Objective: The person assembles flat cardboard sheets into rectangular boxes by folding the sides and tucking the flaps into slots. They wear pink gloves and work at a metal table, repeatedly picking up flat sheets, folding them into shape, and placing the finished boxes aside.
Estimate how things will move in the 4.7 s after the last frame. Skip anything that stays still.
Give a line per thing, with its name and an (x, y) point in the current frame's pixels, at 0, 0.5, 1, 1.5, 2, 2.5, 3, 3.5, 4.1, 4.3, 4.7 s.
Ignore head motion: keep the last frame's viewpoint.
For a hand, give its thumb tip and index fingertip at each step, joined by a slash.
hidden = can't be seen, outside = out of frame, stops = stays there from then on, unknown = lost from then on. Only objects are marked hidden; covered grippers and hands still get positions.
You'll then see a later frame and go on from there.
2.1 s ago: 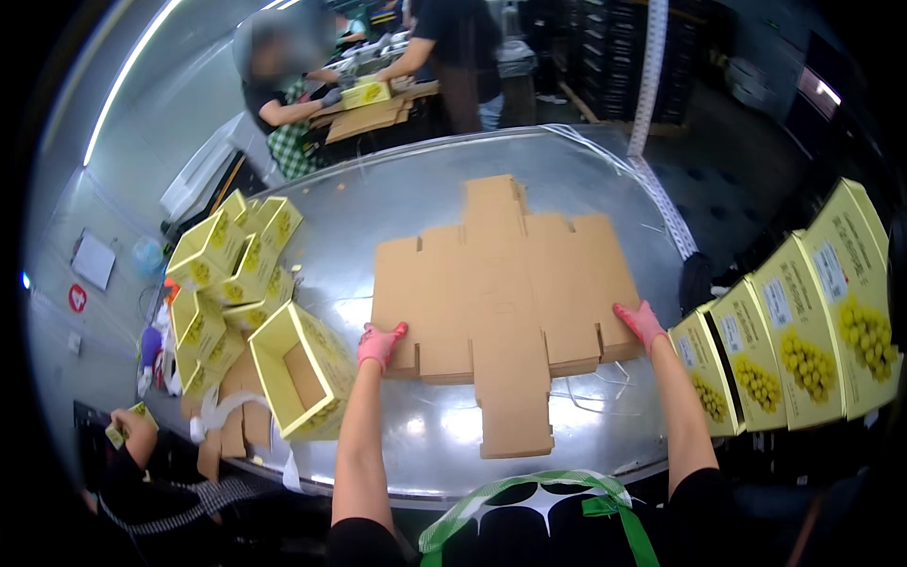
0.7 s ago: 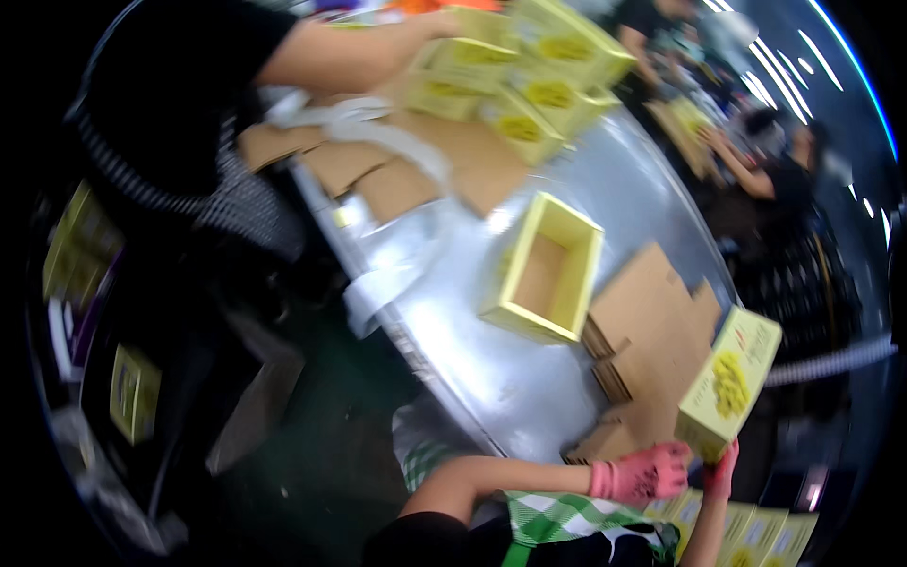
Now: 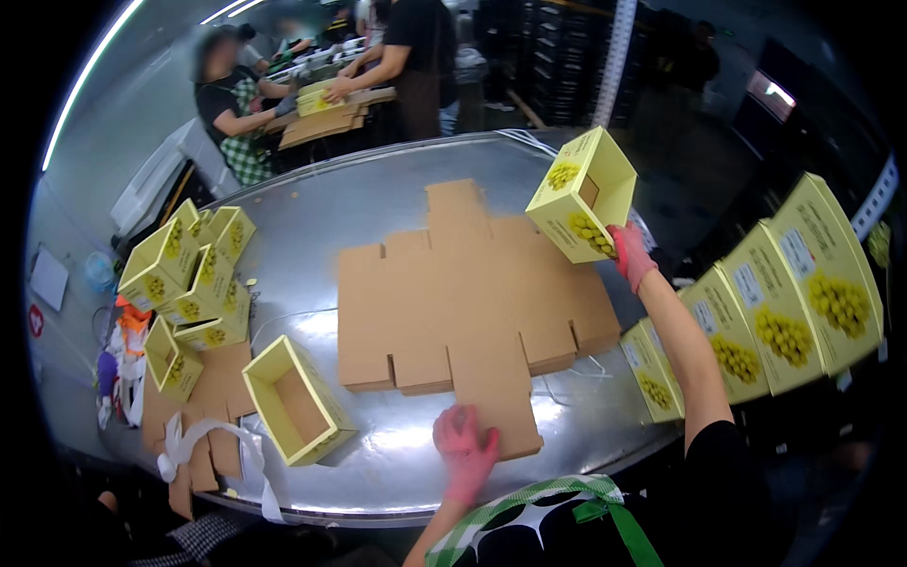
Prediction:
yellow grape-print box: (584, 196) (363, 199) (267, 225) stops
foldable yellow and brown cardboard box blank: (475, 305) (475, 305) (475, 305) (472, 295) (474, 297) (476, 307) (477, 306) (470, 318) (463, 312) (458, 264) (489, 354)
left hand: (493, 432)/(474, 408) (451, 436)/(436, 423) (456, 444)/(451, 443) (349, 326)/(317, 332) (349, 319)/(320, 320) (423, 337)/(373, 326) (426, 345)/(390, 288) (435, 421)/(451, 377) (392, 382)/(405, 357) (322, 290)/(353, 300) (477, 414)/(470, 388)
right hand: (602, 227)/(603, 220) (378, 208)/(379, 207) (363, 283)/(362, 260) (580, 289)/(608, 287) (582, 285)/(600, 277) (536, 302)/(559, 290) (535, 306)/(538, 284) (533, 351)/(505, 338) (544, 313)/(535, 301) (558, 226)/(556, 226) (540, 399)/(532, 382)

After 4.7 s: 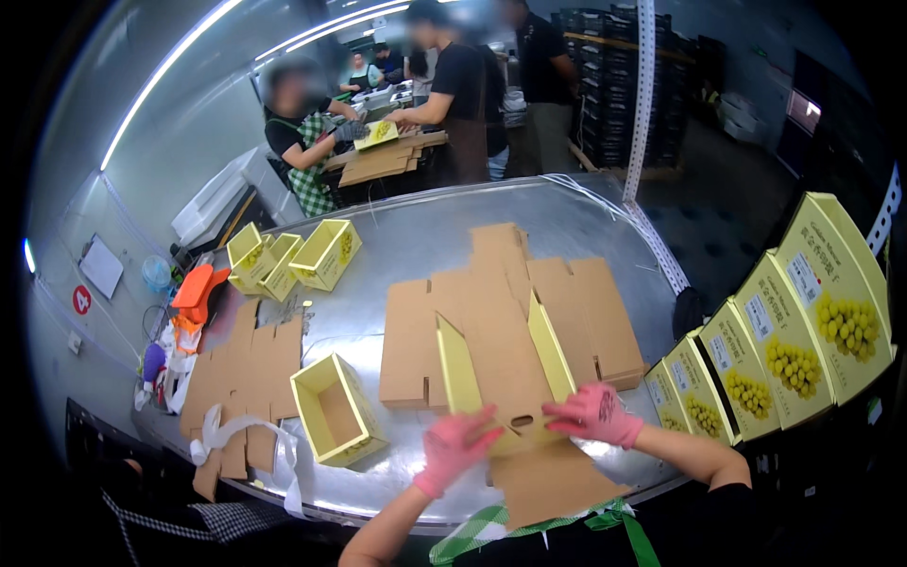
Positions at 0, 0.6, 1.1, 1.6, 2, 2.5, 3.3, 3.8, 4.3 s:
foldable yellow and brown cardboard box blank: (510, 380) (525, 408) (509, 319) (506, 321) (507, 339) (508, 369) (514, 374) (512, 367) (509, 367)
left hand: (494, 433)/(490, 409) (500, 496)/(530, 477) (486, 358)/(487, 363) (500, 384)/(491, 374) (493, 407)/(493, 399) (485, 390)/(480, 372) (498, 401)/(479, 381) (486, 393)/(466, 370) (533, 442)/(545, 412)
right hand: (554, 426)/(547, 409) (581, 484)/(551, 470) (529, 370)/(537, 350) (525, 383)/(530, 369) (524, 408)/(508, 402) (531, 435)/(496, 429) (533, 439)/(490, 429) (525, 435)/(506, 424) (578, 372)/(563, 374)

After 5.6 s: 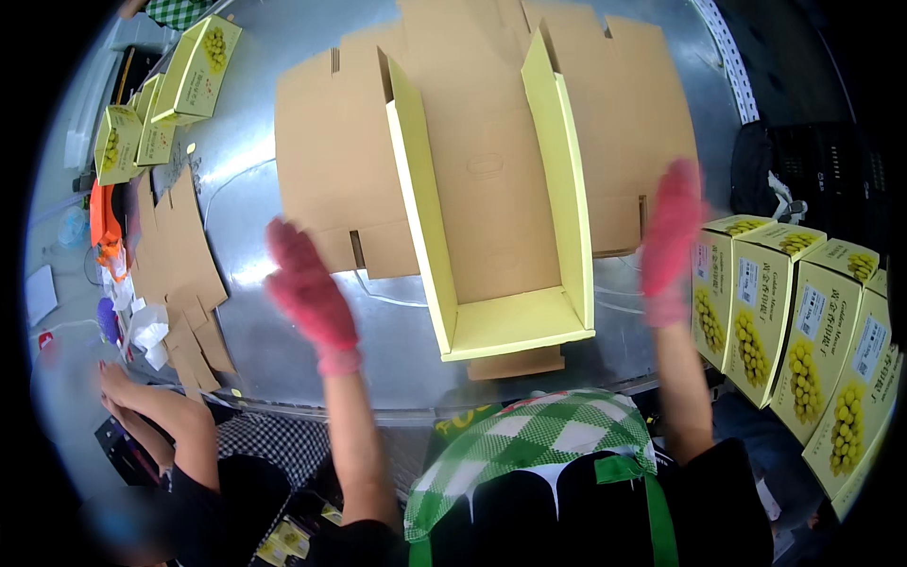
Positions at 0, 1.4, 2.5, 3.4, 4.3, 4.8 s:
foldable yellow and brown cardboard box blank: (492, 213) (526, 314) (516, 310) (524, 324) (512, 296) (517, 295)
left hand: (269, 272)/(282, 219) (500, 309)/(510, 276) (469, 290)/(506, 249) (474, 298)/(465, 235) (527, 214)/(521, 178) (529, 208)/(534, 173)
right hand: (682, 208)/(661, 168) (565, 182)/(556, 157) (569, 106)/(509, 136) (561, 281)/(556, 224) (582, 204)/(542, 186) (586, 202)/(549, 180)

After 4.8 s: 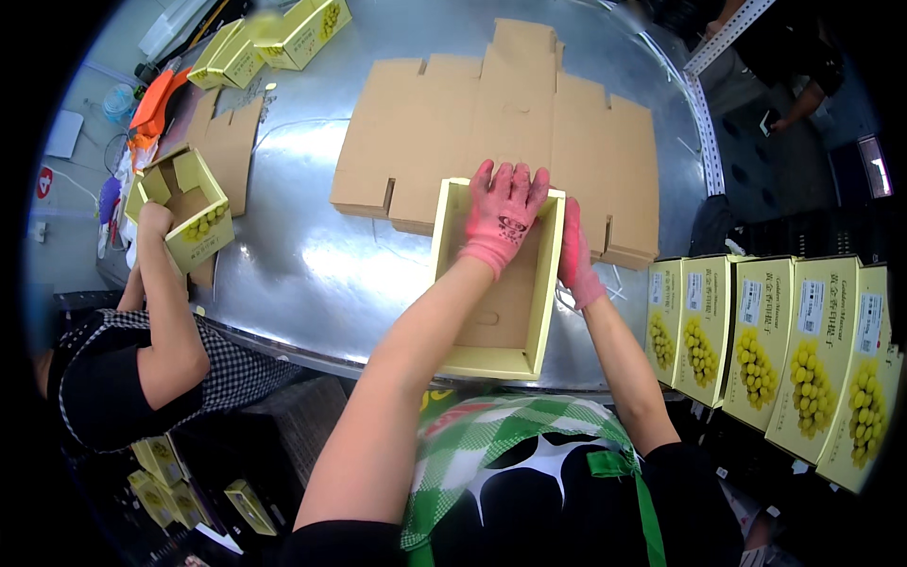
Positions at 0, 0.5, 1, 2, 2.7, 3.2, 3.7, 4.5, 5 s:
foldable yellow and brown cardboard box blank: (496, 281) (498, 281) (495, 286) (508, 267) (495, 271) (502, 271) (500, 272) (475, 268) (486, 268)
left hand: (524, 206)/(535, 172) (518, 196)/(540, 173) (522, 193)/(538, 179) (437, 163)/(478, 169) (434, 164)/(464, 174) (432, 162)/(464, 166) (518, 230)/(516, 156) (505, 187)/(521, 161) (343, 142)/(355, 120)
right hand: (567, 202)/(543, 189) (531, 219)/(541, 195) (537, 222)/(539, 206) (479, 196)/(482, 146) (469, 191)/(470, 158) (578, 174)/(584, 150) (537, 209)/(539, 185) (519, 225)/(537, 192) (681, 208)/(669, 187)

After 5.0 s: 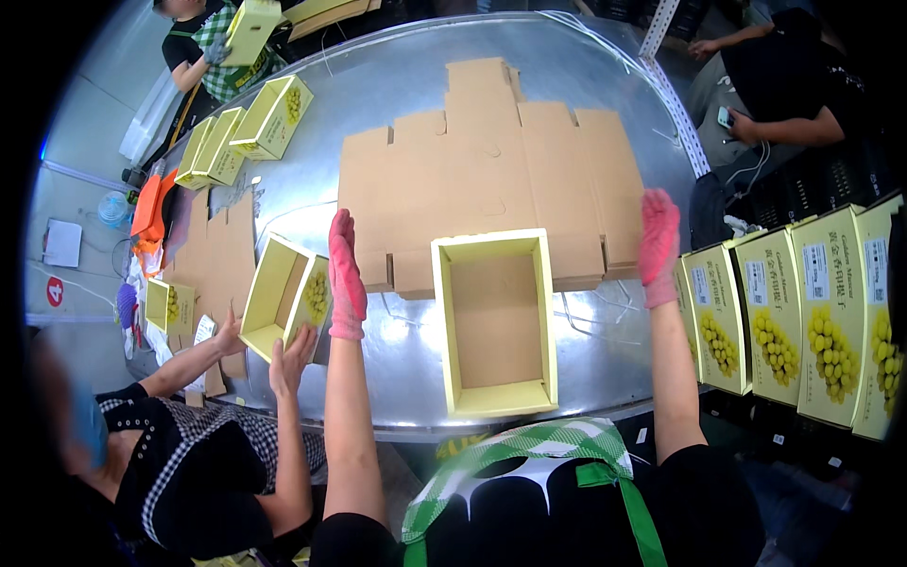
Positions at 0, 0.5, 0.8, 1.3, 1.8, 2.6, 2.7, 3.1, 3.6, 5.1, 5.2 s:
foldable yellow and brown cardboard box blank: (495, 320) (511, 331) (513, 332) (510, 324) (517, 307) (510, 301) (515, 299) (512, 301) (519, 310) (380, 227) (331, 204)
left hand: (334, 237)/(341, 209) (429, 224)/(449, 204) (408, 283)/(416, 256) (432, 241)/(443, 222) (437, 230)/(470, 222) (419, 253)/(448, 234) (354, 295)/(377, 275) (432, 239)/(464, 218) (379, 267)/(393, 239) (364, 284)/(351, 264) (320, 251)/(311, 241)
right hand: (668, 207)/(652, 188) (561, 206)/(539, 194) (602, 264)/(584, 256) (495, 266)/(495, 199) (482, 245)/(457, 212) (461, 251)/(440, 225) (465, 251)/(447, 222) (471, 246)/(465, 222) (624, 197)/(610, 182) (526, 308)/(511, 276) (515, 318)/(505, 287)

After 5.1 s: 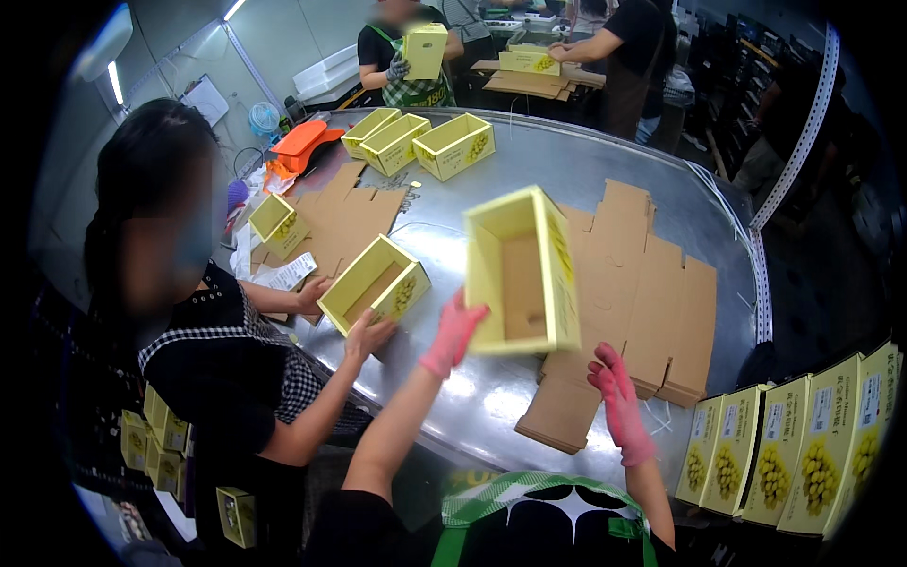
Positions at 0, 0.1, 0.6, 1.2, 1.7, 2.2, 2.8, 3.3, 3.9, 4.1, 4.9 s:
foldable yellow and brown cardboard box blank: (522, 272) (490, 236) (451, 198) (455, 185) stops
foldable yellow and brown cardboard box blank: (607, 301) (607, 301) (607, 301) (599, 298) (595, 301) (598, 299) (594, 295) (597, 308) (590, 322) (597, 300) (574, 364)
left hand: (487, 306)/(481, 288) (461, 265)/(455, 254) (439, 203)/(442, 208) (494, 269)/(465, 254) (480, 257)/(462, 253) (552, 302)/(546, 287) (551, 293)/(531, 250) (549, 360)/(569, 337) (499, 356)/(530, 348) (519, 291)/(536, 284) (549, 387)/(560, 363)
right hand: (605, 375)/(600, 352) (590, 383)/(590, 360) (610, 408)/(615, 398) (695, 352)/(714, 360) (700, 353)/(716, 358) (635, 339)/(643, 332) (649, 321)/(659, 311) (636, 349)/(642, 322) (637, 400)/(636, 373) (675, 320)/(673, 304) (627, 411)/(638, 386)

